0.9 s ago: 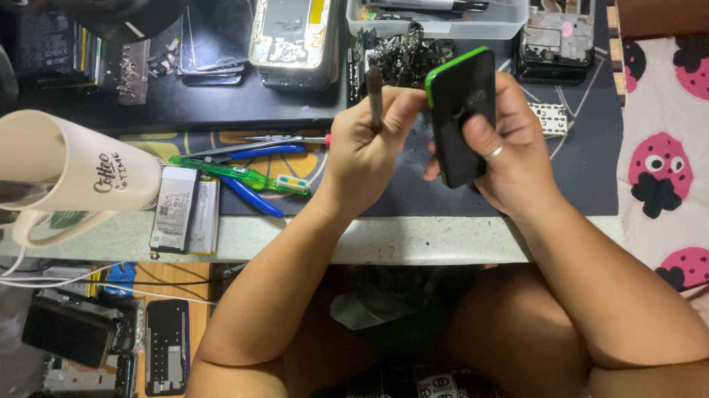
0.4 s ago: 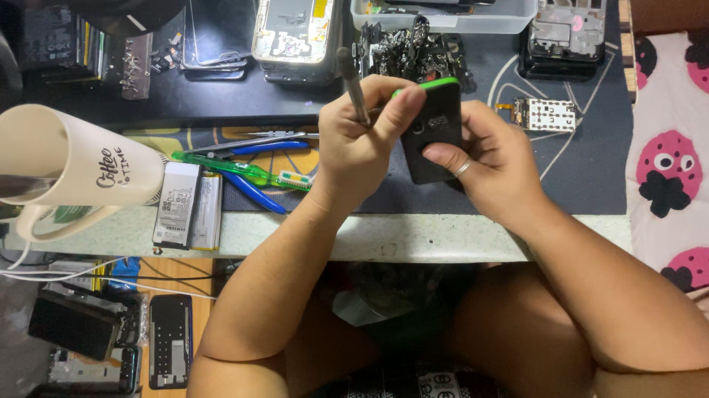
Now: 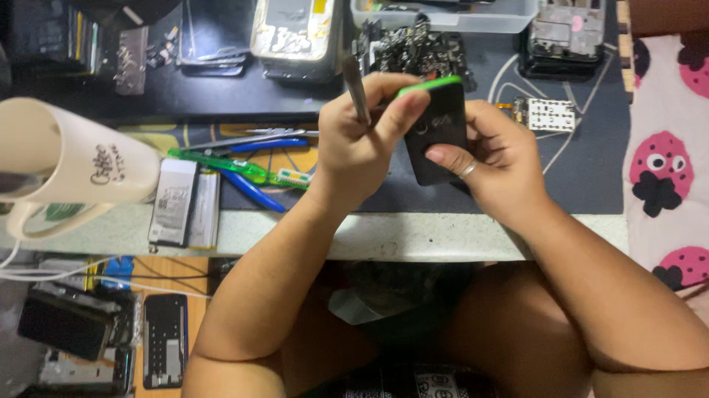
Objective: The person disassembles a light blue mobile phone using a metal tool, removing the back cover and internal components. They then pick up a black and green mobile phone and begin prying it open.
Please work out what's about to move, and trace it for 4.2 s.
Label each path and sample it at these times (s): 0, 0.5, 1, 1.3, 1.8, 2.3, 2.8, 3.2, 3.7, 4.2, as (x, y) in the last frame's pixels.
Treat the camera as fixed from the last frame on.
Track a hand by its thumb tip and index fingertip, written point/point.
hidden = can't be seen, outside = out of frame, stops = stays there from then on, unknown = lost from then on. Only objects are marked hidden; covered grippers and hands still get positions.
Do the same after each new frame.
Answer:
black and green mobile phone: (436, 129) (433, 113) (439, 114) (480, 77) (504, 70) (508, 68) (511, 68) (510, 78) (522, 79) (533, 82)
metal pry tool: (358, 93) (361, 75) (350, 70) (360, 111) (370, 160) (384, 190) (384, 192) (406, 225) (373, 191) (416, 239)
left hand: (419, 99)/(420, 91) (412, 89)/(403, 70) (425, 91)/(417, 59) (409, 99)/(441, 92) (453, 138)/(457, 106) (464, 150)/(465, 134) (461, 146)/(462, 133) (461, 140)/(464, 133) (457, 148)/(451, 133) (461, 154)/(455, 154)
right hand: (429, 158)/(435, 107) (432, 154)/(436, 91) (426, 152)/(441, 81) (530, 78)/(456, 76) (532, 77)/(528, 18) (540, 74)/(534, 24) (533, 76)/(551, 15) (521, 86)/(535, 53) (522, 91)/(574, 37) (517, 96)/(595, 41)

